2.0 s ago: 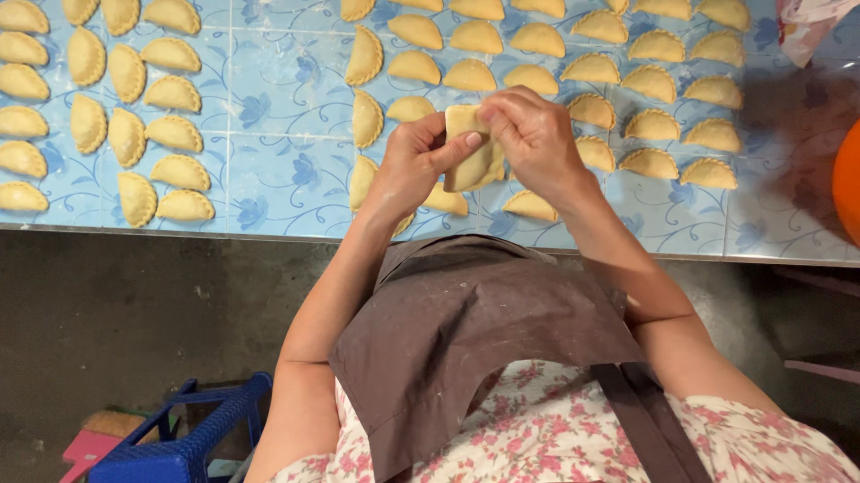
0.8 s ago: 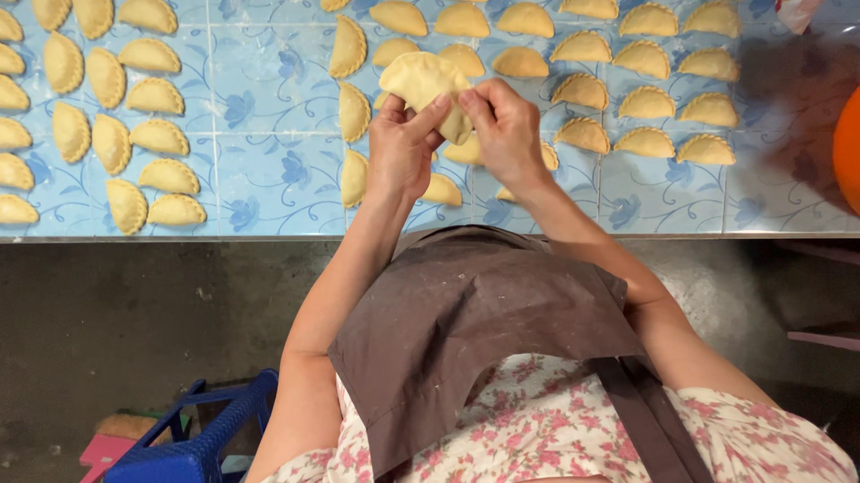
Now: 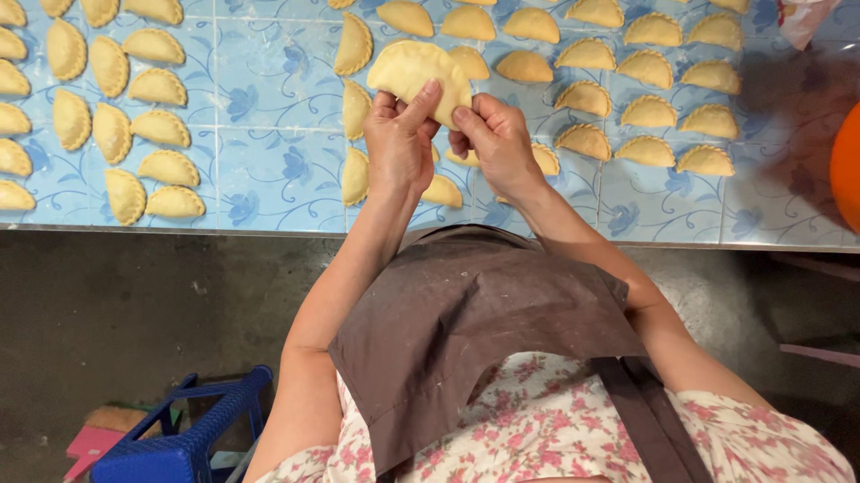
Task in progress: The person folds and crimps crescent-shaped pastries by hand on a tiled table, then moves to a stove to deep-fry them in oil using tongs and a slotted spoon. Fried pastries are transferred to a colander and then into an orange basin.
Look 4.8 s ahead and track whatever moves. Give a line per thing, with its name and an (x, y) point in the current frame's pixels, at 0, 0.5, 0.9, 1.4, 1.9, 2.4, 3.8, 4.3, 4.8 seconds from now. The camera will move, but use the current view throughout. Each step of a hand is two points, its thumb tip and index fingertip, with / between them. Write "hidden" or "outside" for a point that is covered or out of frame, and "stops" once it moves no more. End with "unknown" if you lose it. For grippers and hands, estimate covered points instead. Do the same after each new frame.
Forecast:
crescent-shaped raw pastry: (421, 76) (411, 74) (414, 78) (421, 79) (423, 80) (441, 87) (463, 114) (465, 124) (463, 129)
left hand: (427, 87)/(417, 78) (418, 80)/(406, 70) (421, 88)/(411, 78) (433, 92)/(419, 75) (440, 95)/(425, 81) (459, 109)/(447, 86) (473, 113)/(474, 103) (467, 113)/(466, 102) (468, 122)/(466, 125)
right hand: (456, 110)/(454, 127) (457, 120)/(451, 129) (452, 119)/(455, 128) (465, 113)/(459, 110) (474, 113)/(467, 124) (480, 107)/(483, 114) (491, 114)/(497, 117) (490, 127)/(489, 115) (497, 127)/(489, 137)

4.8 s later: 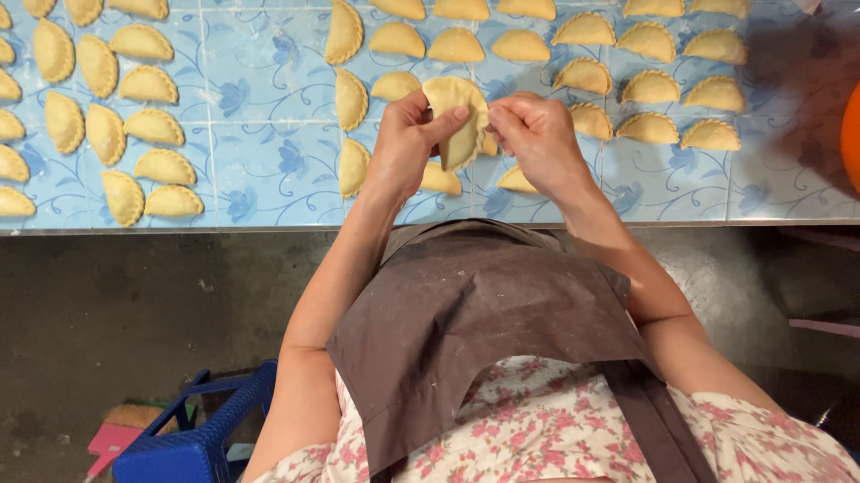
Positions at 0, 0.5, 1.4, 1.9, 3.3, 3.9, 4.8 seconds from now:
crescent-shaped raw pastry: (458, 115) (486, 121) (475, 127) (468, 137) (470, 176) (487, 168) (533, 86)
left hand: (463, 108)/(461, 110) (477, 100)/(485, 109) (481, 120)/(469, 138) (475, 132)/(447, 145) (471, 173)/(459, 173) (473, 166)/(474, 168) (416, 164)/(422, 170)
right hand: (493, 111)/(485, 122) (497, 110)/(500, 116) (491, 117)/(495, 119) (487, 120)/(485, 136) (467, 150)/(472, 150) (464, 149)/(474, 146) (522, 91)/(521, 83)

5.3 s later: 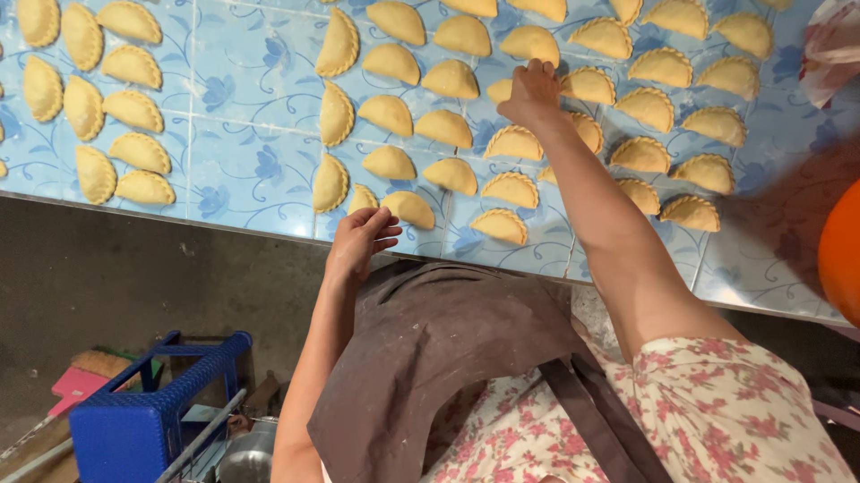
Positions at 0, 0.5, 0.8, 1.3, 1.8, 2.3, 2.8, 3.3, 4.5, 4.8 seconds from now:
crescent-shaped raw pastry: (505, 91) (478, 109) (420, 201) (394, 160) (365, 179) (365, 196) (367, 213) (363, 220) (359, 211) (349, 174)
left hand: (384, 209)/(392, 214) (420, 179)/(426, 186) (409, 135)/(447, 155) (411, 139)/(410, 119) (396, 151)/(392, 134) (395, 167)/(395, 143) (380, 164)/(398, 161) (392, 170)/(403, 161) (376, 165)/(393, 166) (373, 149)/(374, 132)
right hand: (510, 109)/(521, 85) (479, 122)/(486, 90) (432, 185)/(438, 164) (463, 162)/(448, 163) (442, 156)/(442, 148) (428, 146)/(437, 148) (418, 150)/(425, 154) (414, 159)/(415, 153) (414, 121)/(408, 131) (411, 160)/(408, 165)

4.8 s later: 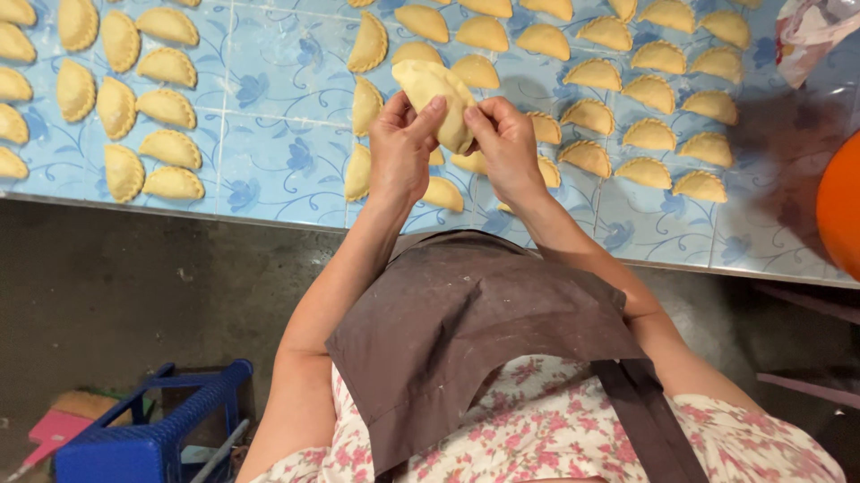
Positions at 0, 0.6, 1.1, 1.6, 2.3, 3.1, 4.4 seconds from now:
crescent-shaped raw pastry: (437, 101) (431, 95) (430, 92) (423, 85) (434, 88) (443, 91) (461, 121)
left hand: (437, 100)/(435, 88) (435, 102)/(421, 85) (431, 94)/(416, 78) (427, 93)/(416, 75) (437, 100)/(423, 77) (451, 108)/(439, 83) (471, 140)/(463, 92)
right hand: (469, 113)/(463, 121) (465, 113)/(457, 124) (466, 134)/(463, 148) (464, 126)/(458, 126) (471, 123)/(474, 128) (481, 114)/(481, 114) (490, 124)/(490, 122)

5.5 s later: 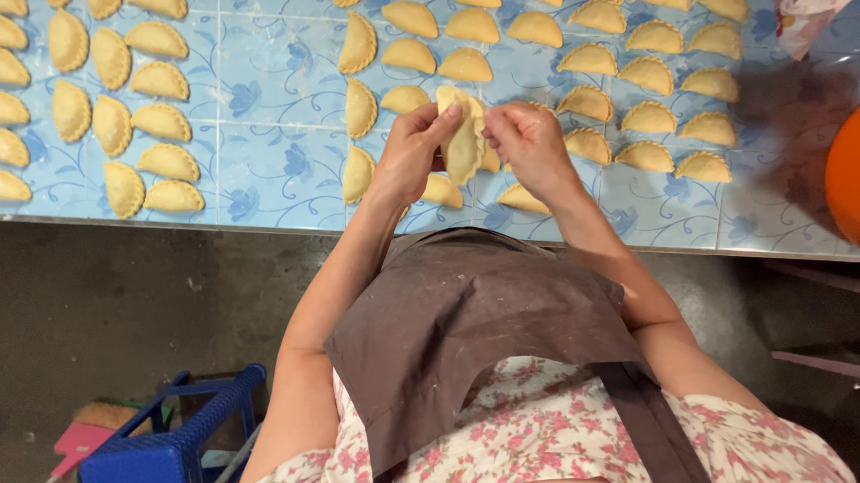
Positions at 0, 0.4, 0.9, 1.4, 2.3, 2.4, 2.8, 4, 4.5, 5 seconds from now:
crescent-shaped raw pastry: (462, 134) (468, 142) (466, 155) (451, 168) (455, 179) (458, 172) (483, 182) (522, 80) (519, 125) hidden
left hand: (457, 107)/(470, 115) (470, 121)/(467, 137) (475, 131)/(474, 143) (475, 135)/(468, 138) (480, 157)/(473, 147) (483, 154)/(473, 144) (496, 171)/(493, 163) (465, 148)/(460, 150) (257, 250)/(268, 245) (18, 319)/(39, 310)
right hand: (490, 118)/(486, 129) (486, 124)/(488, 124) (483, 134)/(485, 135) (488, 128)/(489, 132) (481, 138)/(484, 140) (488, 139)/(486, 144) (495, 150)/(500, 151) (526, 85)/(527, 77) (387, 123)/(385, 109) (177, 195)/(174, 186)

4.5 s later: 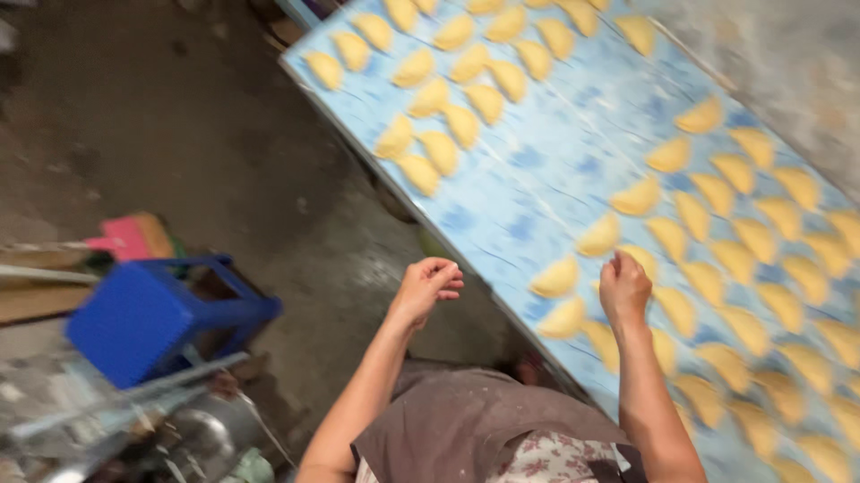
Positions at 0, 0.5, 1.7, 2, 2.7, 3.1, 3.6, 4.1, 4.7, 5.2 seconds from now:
left hand: (451, 266)/(456, 268) (263, 160)/(275, 164) outside outside outside outside outside outside outside outside
right hand: (609, 264)/(615, 254) (425, 176)/(428, 169) outside outside outside outside outside outside outside outside

